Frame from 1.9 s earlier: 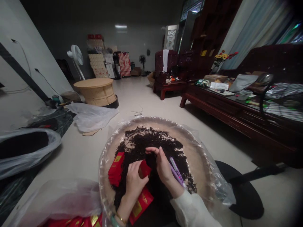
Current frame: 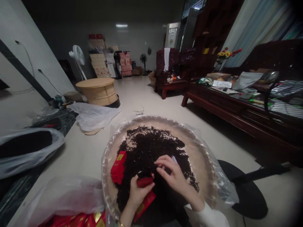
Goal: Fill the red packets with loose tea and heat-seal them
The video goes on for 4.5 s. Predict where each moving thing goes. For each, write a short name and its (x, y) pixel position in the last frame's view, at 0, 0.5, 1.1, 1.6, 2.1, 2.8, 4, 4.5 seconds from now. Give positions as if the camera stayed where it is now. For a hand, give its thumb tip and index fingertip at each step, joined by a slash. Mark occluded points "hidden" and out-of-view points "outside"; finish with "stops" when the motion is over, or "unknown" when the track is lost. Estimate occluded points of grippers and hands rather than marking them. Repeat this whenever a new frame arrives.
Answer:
red tea packet: (144, 182) (147, 185) (150, 178) (150, 176) (154, 194) stops
purple heat sealer: (175, 161) (175, 161) (175, 161) (175, 161) (175, 161) (175, 166) (160, 176) (159, 180)
left hand: (154, 182)/(150, 176) (156, 185)/(153, 184) (151, 181)/(153, 177) (156, 182)/(155, 174) (161, 187)/(157, 180) (162, 195)/(162, 187) (161, 183)/(159, 182) (162, 186)/(159, 182)
right hand: (157, 167)/(154, 165) (150, 186)/(149, 183) (148, 182)/(147, 182) (159, 157)/(156, 159) (147, 173)/(154, 178) (174, 172)/(174, 160) (161, 181)/(157, 174) (161, 185)/(155, 176)

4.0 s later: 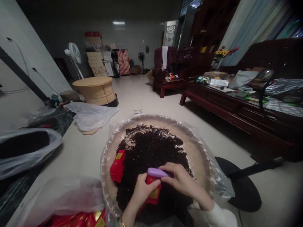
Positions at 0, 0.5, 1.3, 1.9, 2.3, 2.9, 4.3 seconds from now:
red tea packet: (153, 190) (152, 190) (152, 193) (151, 187) (151, 188) (151, 199) (148, 207)
red tea packet: (142, 206) (142, 206) (142, 206) (142, 206) (142, 206) (142, 206) (137, 217)
purple heat sealer: (159, 173) (158, 177) (158, 173) (170, 159) (177, 162) (181, 168) (181, 168)
left hand: (160, 181)/(158, 179) (161, 183)/(158, 179) (153, 172)/(155, 171) (155, 174)/(153, 172) (153, 172)/(155, 174) unknown
right hand: (160, 178)/(156, 172) (160, 183)/(154, 174) (158, 179)/(153, 173) (169, 165)/(167, 156) (170, 164)/(169, 160) (156, 178)/(156, 186) (155, 213)/(149, 190)

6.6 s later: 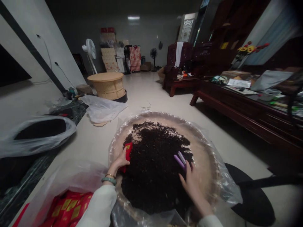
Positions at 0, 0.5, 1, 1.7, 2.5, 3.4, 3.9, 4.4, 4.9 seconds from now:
purple heat sealer: (182, 162) (196, 152) (194, 156) stops
stack of empty red packets: (127, 155) (127, 142) (129, 145) stops
pile of loose dark tea: (156, 167) (156, 167) (157, 166) (159, 160) (156, 165) stops
left hand: (128, 163)/(127, 147) (125, 149)/(124, 141) (130, 177)/(129, 158) (149, 157)/(145, 140) (147, 180)/(141, 159) (143, 210)/(139, 173) (149, 184)/(143, 161) (143, 183)/(139, 164) (153, 208)/(151, 185)
right hand: (182, 172)/(185, 161) (198, 163)/(199, 153) (184, 171)/(180, 152) (171, 155)/(171, 142) (164, 173)/(169, 158) (161, 205)/(164, 171) (157, 181)/(167, 160) (173, 181)/(173, 162) (163, 209)/(162, 177)

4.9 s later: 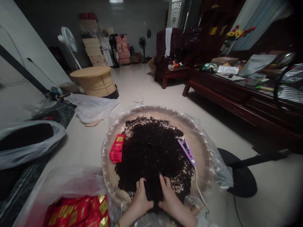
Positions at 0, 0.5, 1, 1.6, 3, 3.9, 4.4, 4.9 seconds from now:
red tea packet: hidden hidden hidden hidden (120, 147) (150, 179) (149, 183) (152, 184)
pile of loose dark tea: (151, 161) (151, 157) (151, 157) (152, 160) (151, 152) stops
left hand: (150, 203)/(147, 181) (143, 146)/(136, 135) (146, 137)/(148, 133) (145, 135)/(149, 132) (119, 144)/(119, 144) (149, 167)/(152, 164) (150, 170)/(157, 173) (151, 177)/(155, 180)
right hand: (161, 202)/(158, 171) (160, 146)/(164, 131) (150, 139)/(151, 131) (149, 137)/(148, 131) (167, 159)/(164, 156) (158, 168)/(151, 159) (155, 176)/(152, 180) (150, 194)/(149, 190)

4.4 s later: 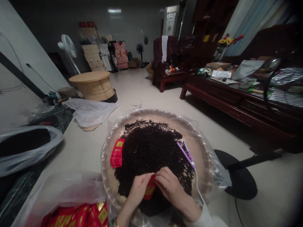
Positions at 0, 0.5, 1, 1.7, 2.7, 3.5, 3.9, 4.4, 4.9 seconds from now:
red tea packet: (150, 187) (153, 187) (154, 188) (150, 186) (150, 187) (136, 178) (135, 177) stops
pile of loose dark tea: (151, 154) (151, 154) (151, 154) (151, 154) (151, 154) (151, 154) (150, 161) stops
left hand: (151, 173)/(157, 176) (152, 180)/(156, 184) (151, 181)/(156, 184) (149, 189)/(153, 177) (147, 189)/(151, 177) (138, 179)/(134, 169) (136, 178)/(133, 169) stops
right hand: (156, 179)/(153, 183) (151, 198)/(150, 194) (149, 194)/(152, 200) (150, 181)/(148, 191) (147, 182)/(142, 191) (142, 158)/(146, 135) (136, 165)/(134, 155) (134, 164)/(134, 159) (135, 160)/(135, 162)

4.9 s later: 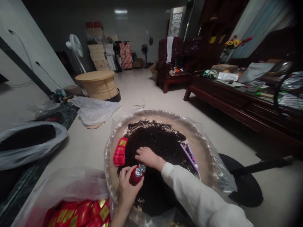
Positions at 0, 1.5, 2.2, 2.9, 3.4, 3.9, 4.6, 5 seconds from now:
red tea packet: (137, 175) (148, 159) (154, 171) (157, 177) (159, 186) (159, 181) (157, 180) (157, 186)
purple heat sealer: (189, 156) (189, 156) (189, 156) (189, 156) (189, 156) (185, 149) (173, 157) (160, 170)
pile of loose dark tea: (154, 161) (157, 152) stops
left hand: (140, 175)/(136, 166) (151, 159)/(147, 151) (160, 180)/(154, 169) (163, 181)/(159, 171) (165, 181)/(163, 177) (166, 180)/(163, 175) (161, 175)/(161, 172) (163, 182)/(162, 176)
right hand: (138, 160)/(138, 161) (149, 163)/(148, 158) (155, 164)/(158, 168) (152, 165)/(161, 171) (150, 164)/(159, 169) (179, 149)/(181, 144) (170, 158)/(167, 151) (154, 178)/(156, 169)

